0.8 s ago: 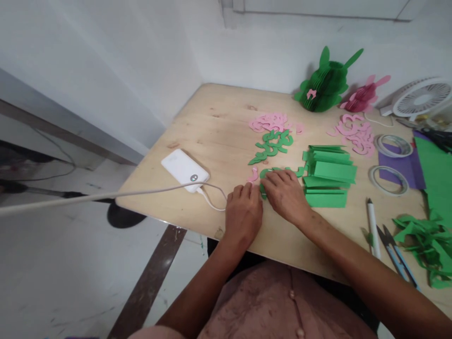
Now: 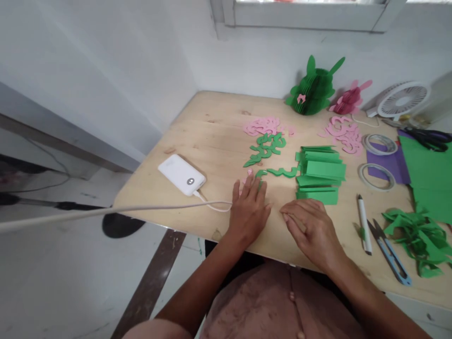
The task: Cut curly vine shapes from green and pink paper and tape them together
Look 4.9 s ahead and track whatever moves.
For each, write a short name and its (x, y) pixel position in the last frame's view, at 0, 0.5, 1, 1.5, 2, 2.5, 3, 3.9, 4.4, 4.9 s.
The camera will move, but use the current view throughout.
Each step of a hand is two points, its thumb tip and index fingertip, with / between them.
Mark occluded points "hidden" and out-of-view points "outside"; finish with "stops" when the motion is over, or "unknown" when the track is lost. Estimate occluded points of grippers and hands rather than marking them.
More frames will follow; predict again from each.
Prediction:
pink curly paper vine: (247, 179) (247, 179) (248, 177) (248, 175) (249, 173) (249, 176) (256, 176) (256, 179) (256, 174) (257, 168)
left hand: (269, 203)/(267, 186) (267, 204)/(266, 188) (260, 195)/(266, 184) (259, 190)/(262, 177) (249, 181)/(249, 178) (246, 177)/(246, 181) (252, 182)/(252, 184) (252, 186)/(256, 175) (257, 188)/(260, 176) (256, 188)/(259, 175)
right hand: (285, 214)/(279, 216) (284, 218)/(276, 211) (266, 214)/(262, 202) (266, 215)/(261, 202) (264, 214)/(261, 202) (264, 214)/(260, 201) (263, 214)/(259, 202) (262, 214)/(258, 201) (259, 212)/(254, 199) (273, 225)/(268, 208)

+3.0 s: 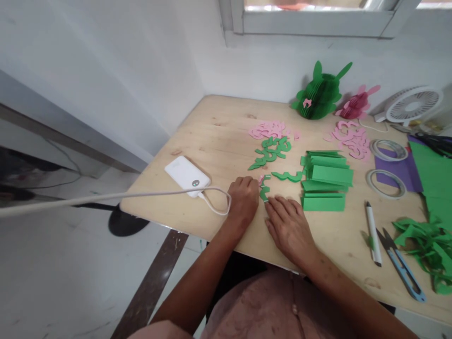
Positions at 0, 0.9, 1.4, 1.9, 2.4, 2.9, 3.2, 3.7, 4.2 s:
left hand: (257, 185)/(257, 187) (257, 189)/(261, 179) (262, 191)/(265, 180) (261, 191)/(264, 179) (256, 184)/(260, 176) (252, 182)/(255, 178) (251, 184)/(257, 177) (253, 184)/(259, 178) (259, 187)/(265, 179)
right hand: (268, 218)/(264, 206) (267, 218)/(262, 205) (264, 216)/(259, 203) (277, 230)/(272, 213) (289, 245)/(284, 225) stops

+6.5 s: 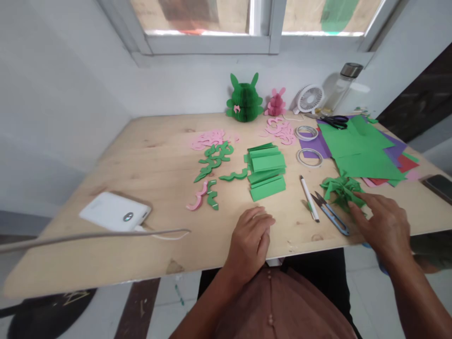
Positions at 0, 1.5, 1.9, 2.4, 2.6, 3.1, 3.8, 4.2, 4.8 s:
right hand: (352, 203)/(352, 196) (352, 204)/(341, 189) (331, 208)/(329, 199) (316, 201)/(316, 206) (323, 199)/(321, 202) (334, 191)/(331, 193) (318, 162)/(314, 163) (298, 147)/(298, 147) (282, 148)/(280, 140)

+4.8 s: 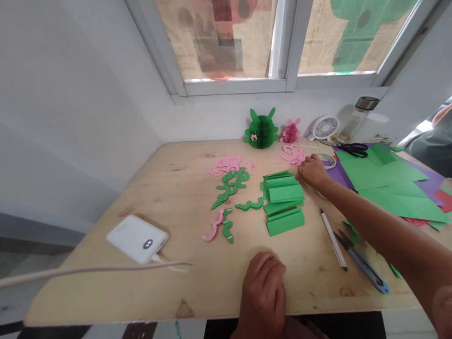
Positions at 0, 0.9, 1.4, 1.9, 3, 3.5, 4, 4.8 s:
white tape roll: (331, 190) (331, 190) (331, 192) (315, 244) (299, 278) (288, 271) (290, 267) (306, 267)
left hand: (276, 281)/(290, 273) (275, 280)/(289, 273) (277, 280)/(291, 274) (272, 271)/(276, 253) (281, 268)/(283, 261) (274, 262)/(273, 255) (270, 268)/(261, 254) (294, 288)/(289, 287)
right hand: (298, 175)/(296, 167) (321, 174)/(322, 177) (330, 180)/(331, 183) (330, 224)/(326, 222) (315, 263)/(305, 261) (311, 271)/(298, 261) (307, 267)/(298, 261) (303, 282)/(299, 269)

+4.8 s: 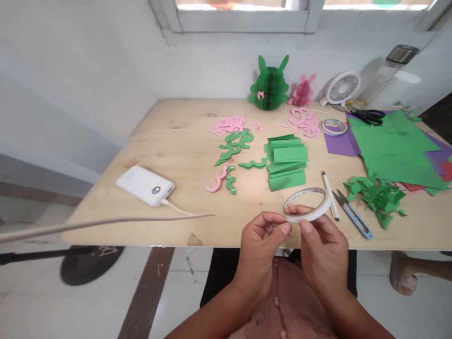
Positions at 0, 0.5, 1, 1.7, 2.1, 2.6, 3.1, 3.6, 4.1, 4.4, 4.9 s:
white tape roll: (307, 204) (319, 205) (312, 203) (305, 202) (304, 203) (308, 204) stops
blue thread snips: (353, 215) (353, 215) (353, 215) (353, 215) (353, 215) (353, 215) (353, 213) (352, 214) (363, 247) (327, 248) (325, 253)
right hand: (299, 221)/(298, 211) (298, 227)/(298, 212) (297, 219)/(297, 209) (294, 219)/(292, 209) (294, 215)/(292, 208) (298, 216)/(296, 207) (352, 220)/(350, 209) (352, 219)/(351, 205) (365, 246)/(350, 229) (337, 247)/(324, 241) (333, 253)/(317, 245)

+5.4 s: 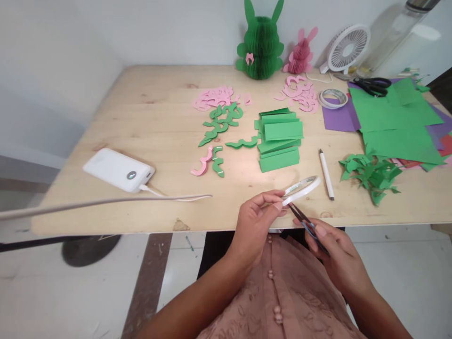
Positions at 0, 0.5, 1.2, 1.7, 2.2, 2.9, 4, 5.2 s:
blue thread snips: (309, 229) (304, 222) (303, 220) (304, 220) (303, 220) (303, 220) (338, 216) (341, 214)
right hand: (314, 226)/(295, 228) (309, 222)/(293, 220) (308, 223)/(292, 223) (307, 222)/(293, 226) (305, 222)/(310, 245) (304, 224)/(298, 234) (326, 223)/(322, 207) (322, 220)/(310, 220)

